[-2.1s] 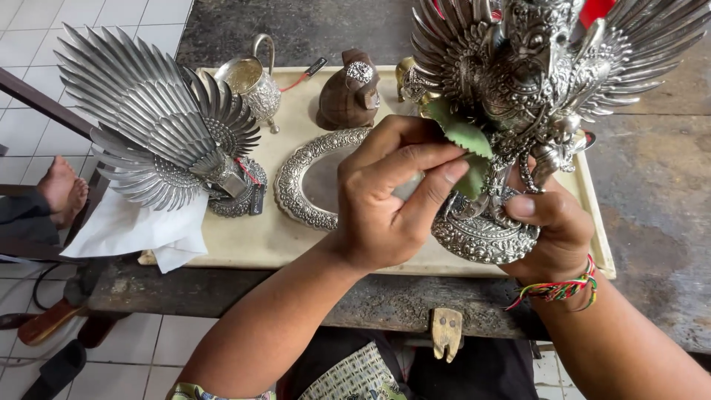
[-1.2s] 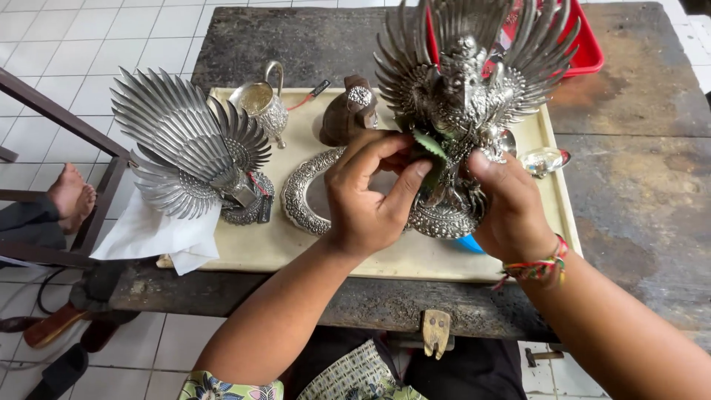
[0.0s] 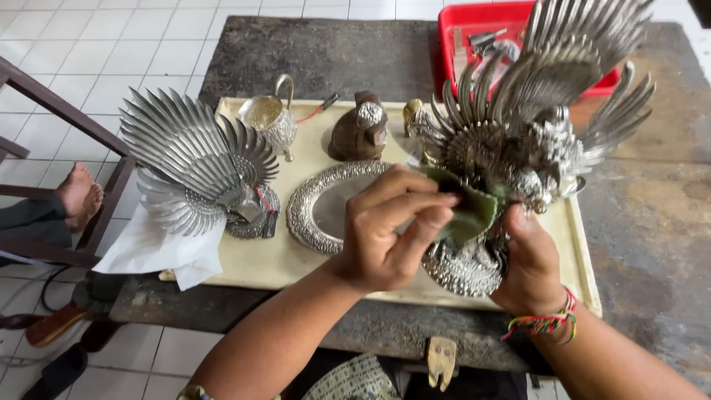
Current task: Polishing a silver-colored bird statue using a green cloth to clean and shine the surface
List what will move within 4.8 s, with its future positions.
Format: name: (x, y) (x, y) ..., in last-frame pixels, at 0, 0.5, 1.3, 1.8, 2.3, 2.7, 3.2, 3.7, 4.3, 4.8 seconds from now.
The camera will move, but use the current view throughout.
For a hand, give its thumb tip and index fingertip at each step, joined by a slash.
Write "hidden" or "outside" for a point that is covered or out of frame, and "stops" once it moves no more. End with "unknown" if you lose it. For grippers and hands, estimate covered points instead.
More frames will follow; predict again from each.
silver winged bird statue: (517, 167) (505, 176) (525, 164) (530, 169) (523, 172) (519, 166) (523, 167) (521, 171) (532, 167) (570, 169)
green polishing cloth: (467, 209) (460, 226) (463, 217) (461, 210) (468, 213) (460, 208) (470, 202) (466, 208) (466, 205) (424, 189)
left hand: (447, 212)/(456, 204) (457, 217)/(443, 216) (456, 213)/(451, 201) (462, 214)/(449, 216) (464, 217)/(443, 218) (460, 221)/(455, 200) (462, 214)/(461, 199) (458, 214)/(460, 207) (469, 228)/(455, 178) (398, 198)/(419, 182)
right hand: (516, 208)/(480, 186) (487, 222)/(455, 198) (510, 200)/(476, 176) (510, 210)/(497, 166) (507, 208)/(480, 173) (600, 195)/(480, 140) (566, 187)/(511, 145) (560, 195)/(494, 151) (576, 188)/(528, 141) (610, 193)/(529, 150)

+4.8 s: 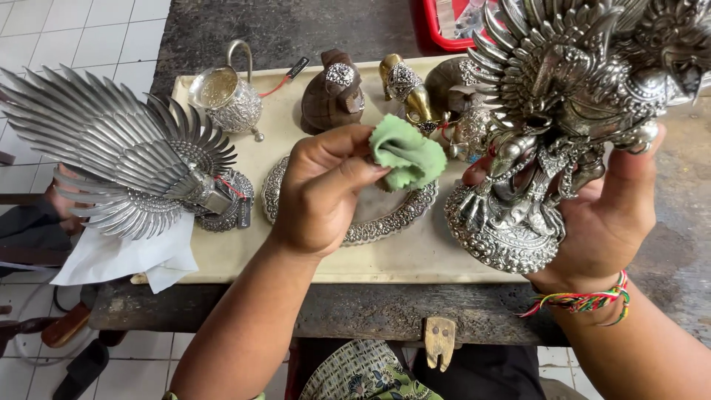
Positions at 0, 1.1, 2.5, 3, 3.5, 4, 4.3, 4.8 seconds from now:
silver winged bird statue: (583, 111) (584, 137) (621, 110) (652, 100) (632, 120) (584, 132) (610, 117) (615, 117)
green polishing cloth: (407, 153) (494, 242) (473, 207) (522, 223) (505, 224) (504, 236) (503, 242) (517, 245)
left hand: (377, 167)/(401, 146) (484, 226)/(497, 212) (442, 209)/(463, 182) (494, 200)/(484, 219) (484, 211)/(474, 218) (522, 280)/(468, 248) (486, 252)/(474, 248) (495, 241)/(499, 244)
right hand: (636, 136)/(530, 93) (651, 164)/(640, 114) outside/(682, 63) outside/(705, 86) outside/(708, 32) (649, 176)/(590, 117) (692, 159)/(609, 87) (694, 148)/(603, 107)

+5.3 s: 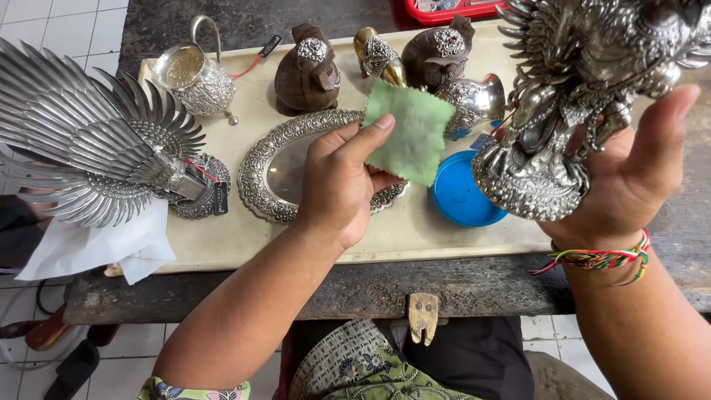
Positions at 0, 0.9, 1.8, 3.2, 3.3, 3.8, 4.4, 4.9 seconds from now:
silver winged bird statue: (594, 67) (563, 87) (562, 82) (500, 112) (542, 98) (500, 125) (466, 141) (453, 146)
green polishing cloth: (408, 131) (511, 147) (498, 151) (471, 166) (492, 181) (407, 193) (375, 184) (330, 130)
left hand: (387, 121)/(394, 131) (533, 258)/(496, 142) (516, 233)/(494, 157) (457, 206)/(455, 109) (466, 202)/(497, 115) (363, 215)/(381, 119) (367, 216)/(343, 133) (300, 137)/(289, 95)
right hand: (690, 91)/outside (641, 125)/(594, 42) (633, 130)/(596, 65) (551, 158)/(483, 80) (588, 156)/(505, 77) (555, 165)/(489, 109) (515, 146)/(427, 138) (507, 151)/(432, 127)

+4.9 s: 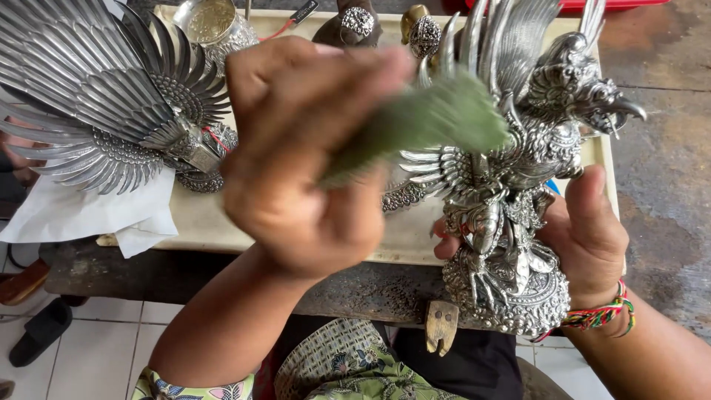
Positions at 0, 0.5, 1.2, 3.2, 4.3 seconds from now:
silver winged bird statue: (522, 156) (514, 181) (526, 171) (434, 125) (367, 53)
green polishing cloth: (428, 124) (479, 145) (516, 137) (626, 81) hidden
left hand: (383, 127)/(387, 72) (464, 153)/(457, 118) (480, 160)/(397, 31) (331, 54)/(384, 25) (395, 88)/(388, 62)
right hand: (596, 171)/(495, 130) (561, 183)/(446, 151) (599, 168)/(451, 173) (614, 124)/(680, 72) unknown

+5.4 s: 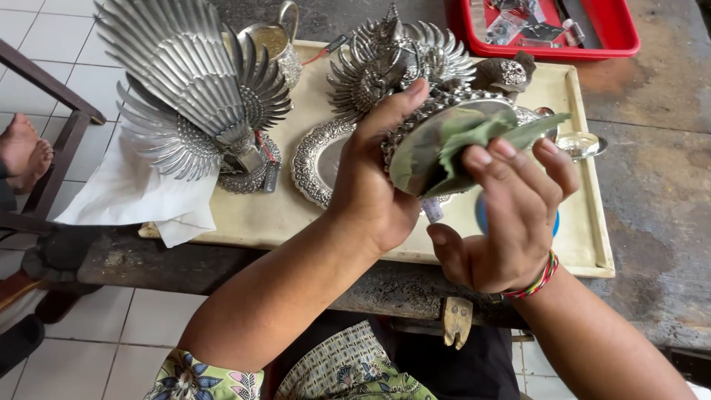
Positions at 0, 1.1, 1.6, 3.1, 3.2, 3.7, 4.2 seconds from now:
silver winged bird statue: (411, 89) (406, 87) (408, 90) (409, 84) (408, 87) (403, 82) (395, 79)
green polishing cloth: (483, 142) (462, 166) (448, 163) (439, 156) (484, 144) (464, 123) (466, 106)
left hand: (421, 91)/(429, 109) (399, 91)/(420, 75) (402, 86)/(426, 77) (401, 95)/(432, 78) (403, 96)/(431, 72) (403, 79)/(409, 94) (391, 73)/(405, 91)
right hand: (439, 238)/(461, 172) (398, 261)/(402, 194) (384, 245)/(385, 191) (385, 257)/(388, 189) (419, 247)/(423, 178) (418, 244)/(414, 159) (407, 244)/(396, 152)

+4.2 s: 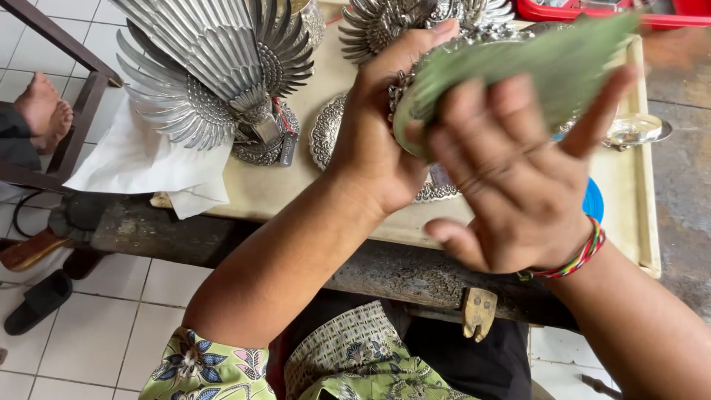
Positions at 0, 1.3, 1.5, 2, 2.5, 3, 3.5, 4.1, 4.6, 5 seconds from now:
silver winged bird statue: (444, 39) (469, 41) (469, 45) (513, 60) (469, 51) (460, 45) (465, 48) (471, 41) (485, 42) (479, 54)
green polishing cloth: (528, 76) (585, 83) (460, 126) (539, 165) (525, 137) (493, 143) (514, 129) (507, 150) (505, 156) (507, 149)
left hand: (440, 31)/(454, 55) (463, 55)/(483, 68) (465, 45)/(512, 100) (524, 101)/(527, 57) (504, 66)/(497, 34) (492, 63)/(481, 39) (501, 71)/(494, 53) (495, 53)/(497, 59) (502, 58)/(511, 60) (471, 40)/(482, 33)
right hand: (440, 233)/(434, 127) (431, 241)/(454, 136) (407, 222)/(406, 175) (555, 256)/(527, 180) (532, 243)/(510, 181) (482, 244)/(463, 194) (514, 228)/(494, 170) (475, 253)/(496, 152) (456, 295)/(459, 198) (475, 280)/(482, 186)

